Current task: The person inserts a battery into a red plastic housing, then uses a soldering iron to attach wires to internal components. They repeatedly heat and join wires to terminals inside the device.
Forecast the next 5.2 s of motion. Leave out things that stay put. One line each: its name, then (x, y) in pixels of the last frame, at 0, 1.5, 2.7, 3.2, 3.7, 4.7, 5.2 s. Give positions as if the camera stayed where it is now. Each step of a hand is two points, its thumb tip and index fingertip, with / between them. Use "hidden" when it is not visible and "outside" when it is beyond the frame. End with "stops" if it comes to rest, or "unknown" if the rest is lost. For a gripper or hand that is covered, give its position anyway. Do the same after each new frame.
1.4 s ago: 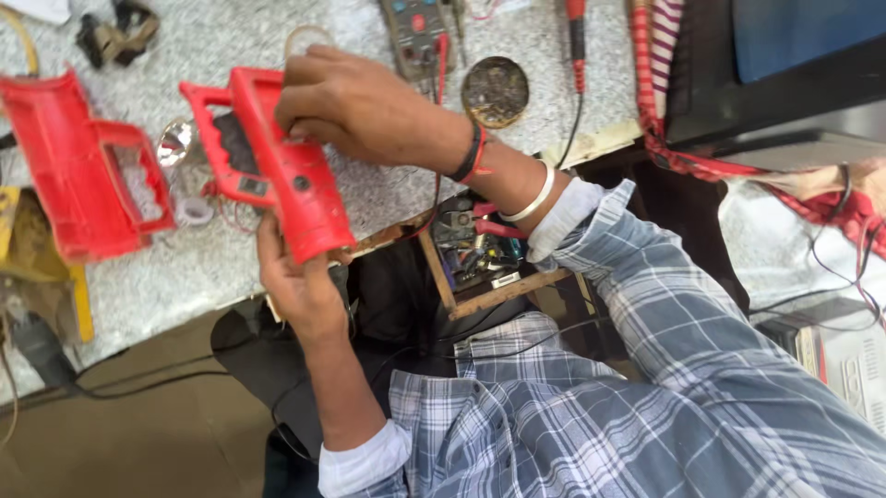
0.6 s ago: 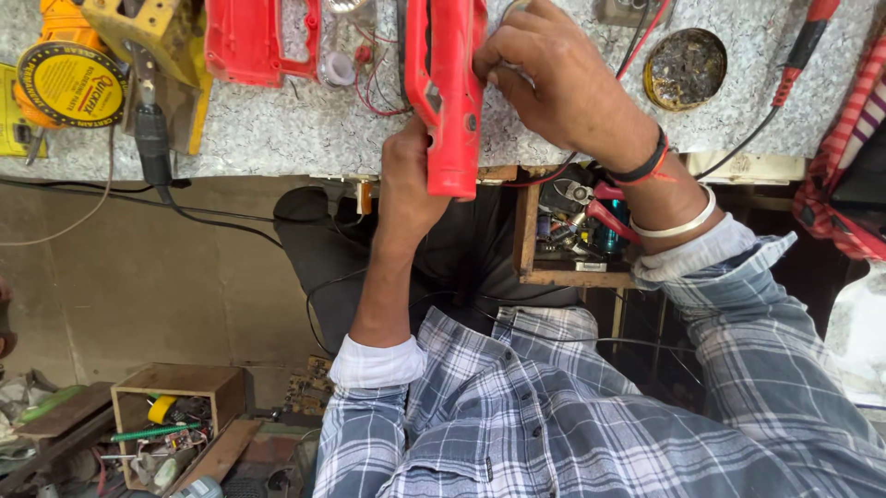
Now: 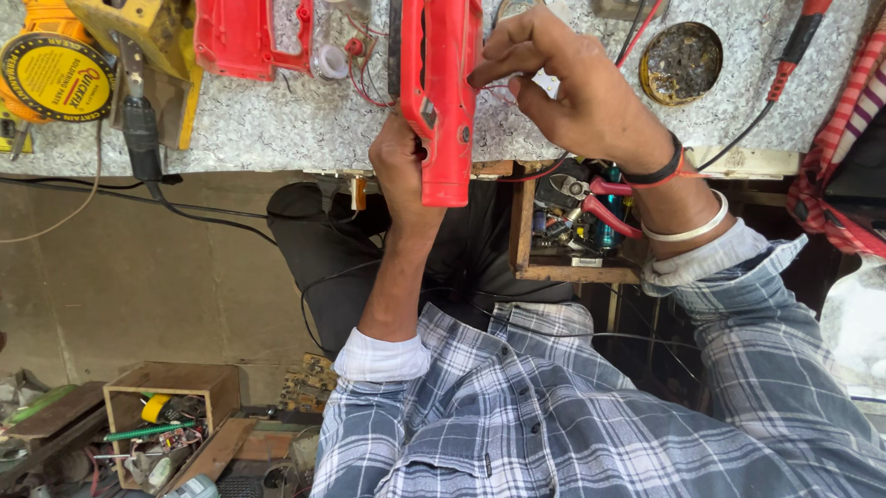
red housing half with switch: (443, 86) (438, 105) (432, 111) (429, 111) (430, 111) (407, 137) (451, 127)
white LED board: hidden (512, 84) (480, 108) (486, 93) (498, 15) (483, 72) (509, 62)
thin red wires: (496, 89) (481, 115) (463, 118) (475, 117) (471, 73) hidden hidden
left hand: (457, 125)/(442, 106) (443, 149)/(417, 119) (425, 131)/(420, 101) (419, 135)/(415, 106) (441, 146)/(421, 99) (378, 144)/(397, 117) (431, 141)/(440, 111)
right hand: (517, 87)/(496, 50) (493, 109)/(495, 90) (479, 81)/(485, 53) (507, 95)/(484, 81) (497, 68)/(502, 55) (471, 91)/(492, 32) (492, 73)/(513, 18)

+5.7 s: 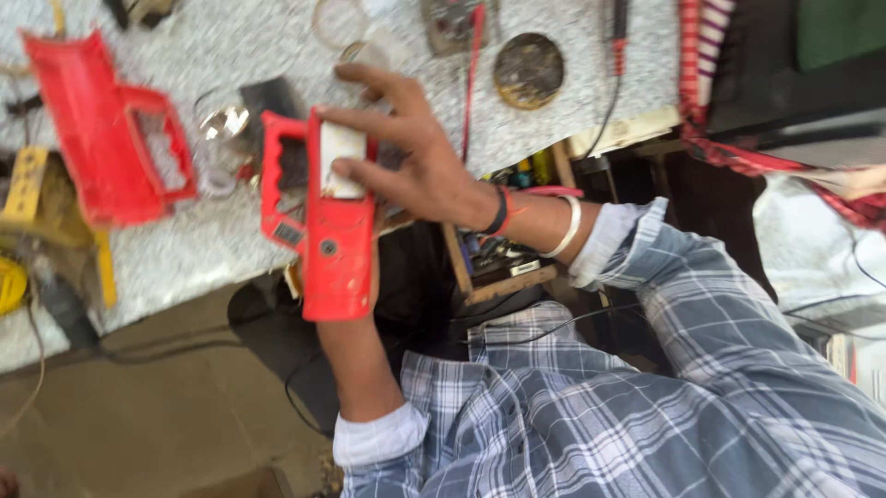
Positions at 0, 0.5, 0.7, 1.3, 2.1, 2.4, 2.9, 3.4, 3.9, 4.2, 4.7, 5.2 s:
red housing half with switch: (332, 212) (311, 221) (307, 224) (309, 218) (308, 217) (311, 219) (326, 207) (335, 198) (333, 199) (338, 196) (340, 195) (343, 187)
white LED board: (343, 159) (338, 173) (332, 177) (330, 174) (329, 173) (329, 173) (344, 163) (353, 156) hidden hidden hidden hidden
translucent plastic cover: (374, 61) (374, 61) (374, 61) (374, 61) (374, 61) (374, 61) (374, 61) (359, 114) (342, 174) (346, 174) (349, 166) (343, 161)
left hand: (366, 209)/(340, 183) (282, 230)/(308, 183) (283, 228)/(305, 181) (283, 231)/(307, 181) (285, 228)/(308, 182) (286, 232)/(309, 182) (305, 224)/(323, 183) (328, 217)/(336, 175) (324, 221)/(336, 164) (326, 210)/(342, 159) (325, 208)/(345, 163) (325, 209)/(345, 167)
right hand: (347, 168)/(329, 114) (349, 161)/(328, 127) (344, 177)/(321, 130) (361, 211)/(327, 128) (380, 193)/(348, 165) (385, 192)/(348, 167) unknown

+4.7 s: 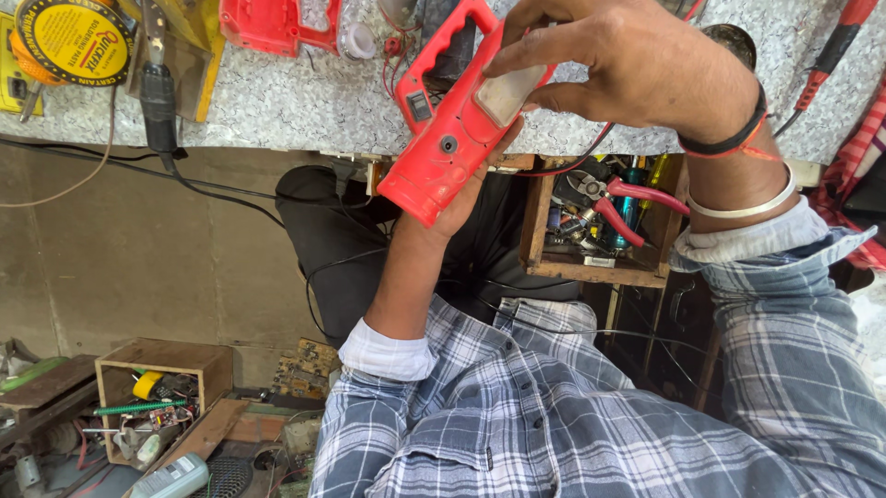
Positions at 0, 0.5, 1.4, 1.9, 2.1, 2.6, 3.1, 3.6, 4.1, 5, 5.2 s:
left hand: (443, 124)/(477, 88) (442, 125)/(476, 93) (475, 94)/(485, 46) (466, 97)/(494, 49) (457, 108)/(485, 59) (441, 129)/(463, 98) (444, 128)/(462, 101) (459, 97)/(483, 55) (435, 130)/(449, 99) (445, 132)/(455, 96) (445, 122)/(451, 93)
right hand: (537, 102)/(505, 66) (512, 123)/(502, 67) (525, 120)/(511, 75) (523, 121)/(509, 80) (519, 117)/(509, 70) (511, 110)/(518, 43) (515, 113)/(508, 74) (509, 120)/(511, 78) (511, 140)/(503, 73) (520, 184)/(514, 90) (519, 182)/(501, 94)

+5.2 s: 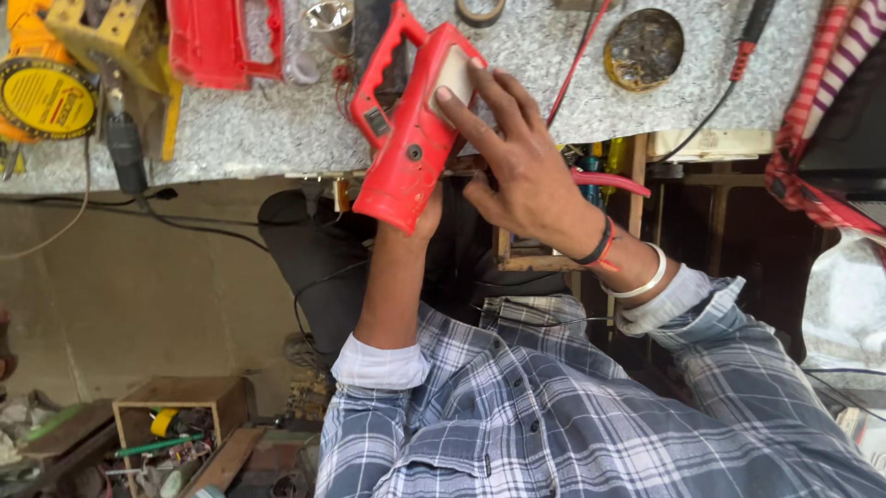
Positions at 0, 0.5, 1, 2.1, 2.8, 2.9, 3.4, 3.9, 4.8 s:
red housing half with switch: (418, 122) (434, 123) (453, 155) (446, 91) stops
translucent plastic cover: (451, 80) (468, 87) hidden hidden hidden hidden hidden hidden hidden
thin red wires: hidden hidden (410, 182) (418, 174) (422, 201) (421, 201) (426, 134) (458, 149) (432, 125)
left hand: (405, 131)/(408, 102) (428, 130)/(436, 101) (437, 142)/(444, 117) (424, 207)/(387, 170) (423, 214)/(395, 192) (426, 213)/(405, 196) (431, 178)/(382, 137) (447, 149)/(404, 109) (403, 133)/(400, 105)
right hand: (479, 178)/(443, 96) (500, 133)/(490, 32) (492, 132)/(469, 107) (511, 107)/(487, 102) (447, 153)/(417, 127) (447, 189)/(419, 165) (475, 138)/(458, 110) (477, 158)/(474, 124) (480, 137)/(486, 122)

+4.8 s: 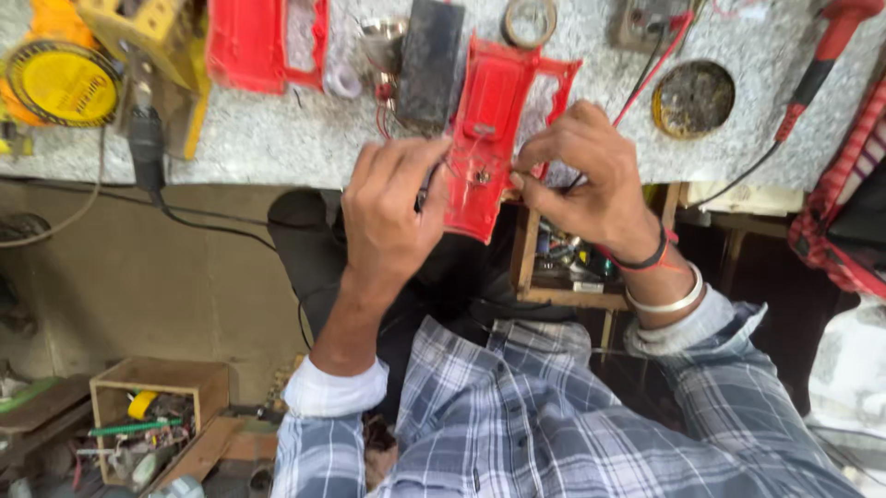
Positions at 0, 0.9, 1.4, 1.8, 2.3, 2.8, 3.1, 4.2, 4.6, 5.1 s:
thin red wires: (471, 160) (509, 176) (521, 173) (507, 179) (519, 161) (533, 168) (535, 169) (543, 174) (547, 174) (528, 177)
left hand: (440, 166)/(442, 138) (504, 178)/(496, 132) (513, 186)/(506, 152) (502, 173)/(489, 185) (502, 176)/(510, 146) (520, 178)/(522, 170) (515, 183)/(522, 169) (540, 183)/(532, 175) (542, 181)/(536, 174) (523, 183)/(517, 171)
right hand: (518, 176)/(528, 163) (534, 164)/(536, 151) (533, 170)/(539, 161) (512, 174)/(526, 158) (537, 164)/(537, 143) (540, 173)/(548, 160) (542, 200)/(547, 177) (543, 182)/(554, 157) (551, 173)/(559, 165) (648, 144)/(732, 92)

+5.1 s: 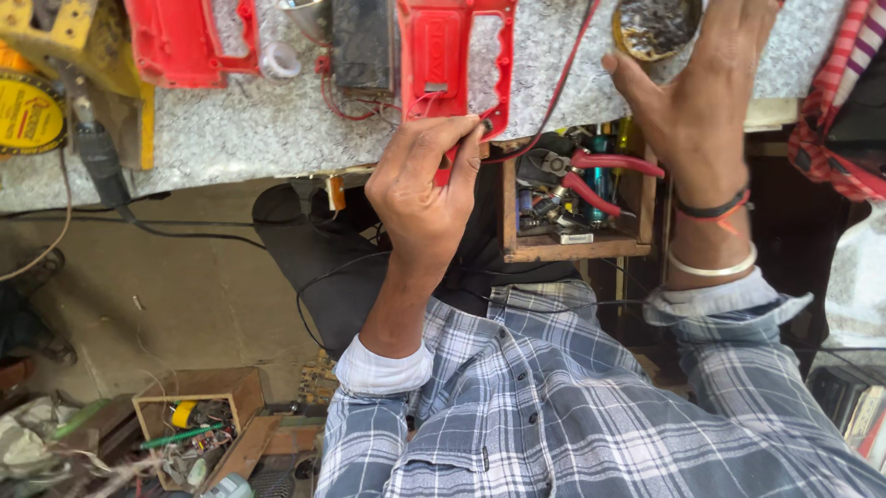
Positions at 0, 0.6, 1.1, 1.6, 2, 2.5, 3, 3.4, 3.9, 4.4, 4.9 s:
round flux tin: (656, 21) (607, 83) (540, 106) (534, 110) (532, 112) (675, 23) (650, 36) stops
red-handled soldering iron: (757, 1) (757, 1) (757, 1) (757, 1) (757, 1) (757, 1) (757, 1) (757, 1) (757, 1) (778, 55) (798, 108)
thin red wires: (483, 123) (464, 130) (494, 147) (495, 146) (497, 144) (376, 139) (383, 143) (459, 130) (470, 147) stops
left hand: (480, 130)/(469, 118) (463, 138)/(448, 133) (489, 159)/(477, 157) (489, 157)/(476, 157) (491, 153)/(481, 150) (357, 146)/(347, 140) (378, 158)/(366, 158) (455, 132)/(441, 125) (467, 158)/(456, 157) stops
right hand: (614, 70)/outside (578, 138)/outside (515, 150)/(597, 54) (516, 152)/(575, 75) (520, 147)/(579, 71) (642, 77)/outside (591, 87)/(616, 24) (497, 179)/(494, 145) (780, 67)/(786, 75) (802, 44)/(793, 83) outside/(847, 116)

